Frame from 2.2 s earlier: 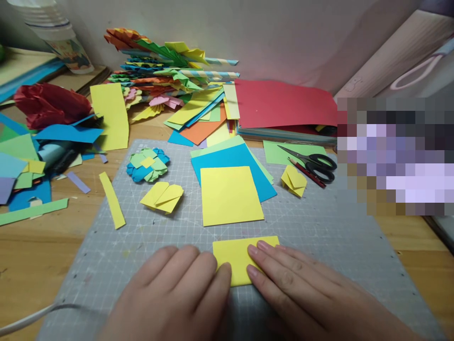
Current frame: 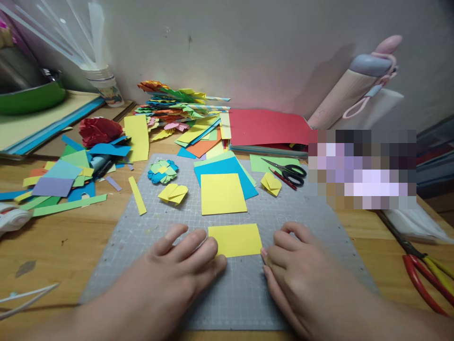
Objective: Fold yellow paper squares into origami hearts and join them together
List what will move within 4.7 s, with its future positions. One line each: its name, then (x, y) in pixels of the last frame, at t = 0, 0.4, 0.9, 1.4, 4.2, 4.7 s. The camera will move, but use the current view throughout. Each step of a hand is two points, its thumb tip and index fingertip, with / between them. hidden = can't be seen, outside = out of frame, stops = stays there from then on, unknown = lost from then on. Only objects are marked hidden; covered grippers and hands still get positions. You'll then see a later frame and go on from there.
left hand: (207, 278)/(230, 267) (189, 281)/(213, 266) (232, 285)/(254, 257) (253, 334)/(249, 331) (246, 329)/(245, 327) (219, 256)/(219, 221)
right hand: (265, 265)/(272, 286) (265, 265)/(273, 286) (269, 252)/(274, 273) outside (256, 319)/(259, 327) (250, 247)/(251, 233)

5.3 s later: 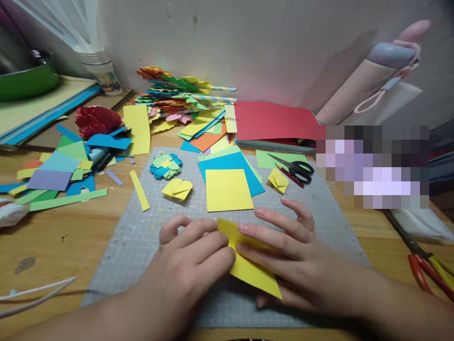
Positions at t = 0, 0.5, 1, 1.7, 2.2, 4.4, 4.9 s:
creased yellow origami paper: (245, 260) (246, 274) (244, 264) (238, 245) (233, 242) stops
left hand: (223, 253)/(230, 265) (219, 255)/(221, 267) (235, 287)/(242, 288) (224, 255)/(232, 250) (225, 243)/(228, 247) unknown
right hand: (257, 288)/(243, 256) (272, 304)/(258, 297) (261, 303)/(241, 247) (262, 248)/(250, 245) (262, 264)/(237, 252) (258, 256)/(234, 245) (258, 256)/(236, 251)

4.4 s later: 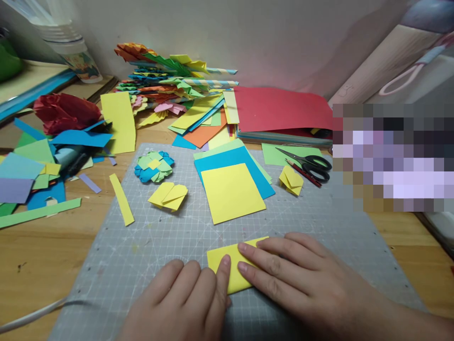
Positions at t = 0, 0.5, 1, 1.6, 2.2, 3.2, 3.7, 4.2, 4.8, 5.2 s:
creased yellow origami paper: (237, 264) (238, 264) (239, 264) (246, 265) (250, 268) (251, 268) (250, 267) (252, 260) (249, 263) (244, 265)
right hand: (276, 286)/(242, 268) (278, 291)/(246, 277) (281, 295)/(249, 282) (283, 320)/(270, 324) (317, 308)/(287, 288) (288, 282)/(273, 252) (285, 320)/(273, 309) (296, 308)/(281, 307) (293, 305)/(287, 308) (292, 305)/(291, 314)

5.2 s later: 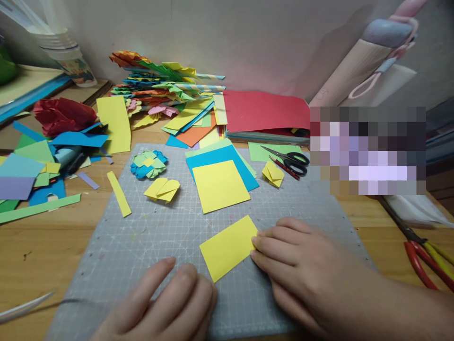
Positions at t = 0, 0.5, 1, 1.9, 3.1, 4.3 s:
creased yellow origami paper: (230, 247) (233, 251) (240, 268) (224, 259) (220, 252) (220, 240)
right hand: (267, 275)/(267, 283) (246, 255)/(234, 224) (265, 263)/(262, 276) (250, 285)/(242, 279) (251, 276)/(234, 262) (244, 240)/(257, 252)

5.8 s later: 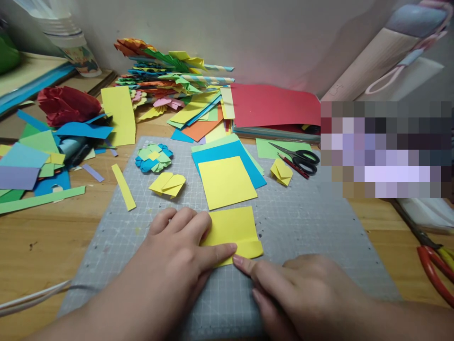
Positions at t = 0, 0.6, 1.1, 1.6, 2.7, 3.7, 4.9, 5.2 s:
left hand: (217, 255)/(240, 250) (239, 301)/(250, 267) (202, 326)/(212, 296) (203, 274)/(206, 270) (216, 258)/(215, 253) (215, 269)/(224, 269) (212, 275)/(216, 285) (211, 274)/(215, 285)
right hand: (265, 285)/(246, 275) (289, 287)/(275, 281) (288, 286)/(276, 282) (252, 266)/(247, 267) (248, 255)/(228, 247) (247, 256)/(228, 252) (244, 266)/(226, 253) (243, 285)/(230, 263)

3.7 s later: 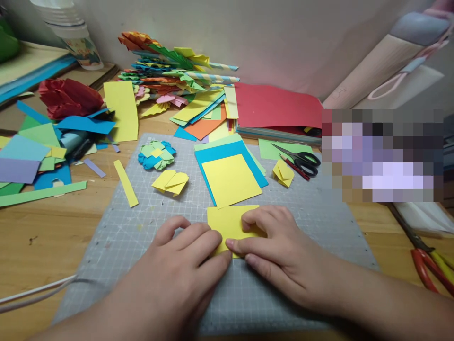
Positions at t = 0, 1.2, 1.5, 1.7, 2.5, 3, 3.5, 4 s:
creased yellow origami paper: (233, 231) (233, 232) (237, 231) (238, 232) (241, 231) (250, 230) (233, 240) (235, 240)
left hand: (218, 267)/(226, 267) (215, 273)/(219, 283) (214, 272)/(217, 283) (216, 275)/(217, 285) (231, 256)/(236, 252) (253, 249)/(255, 229) (219, 227)/(216, 209) (222, 291)/(236, 269)
right hand: (249, 254)/(230, 250) (247, 265)/(228, 251) (246, 283)/(232, 261) (266, 268)/(257, 268) (259, 250)/(258, 245) (289, 284)/(295, 274) (271, 278)/(241, 267) (258, 274)/(248, 270)

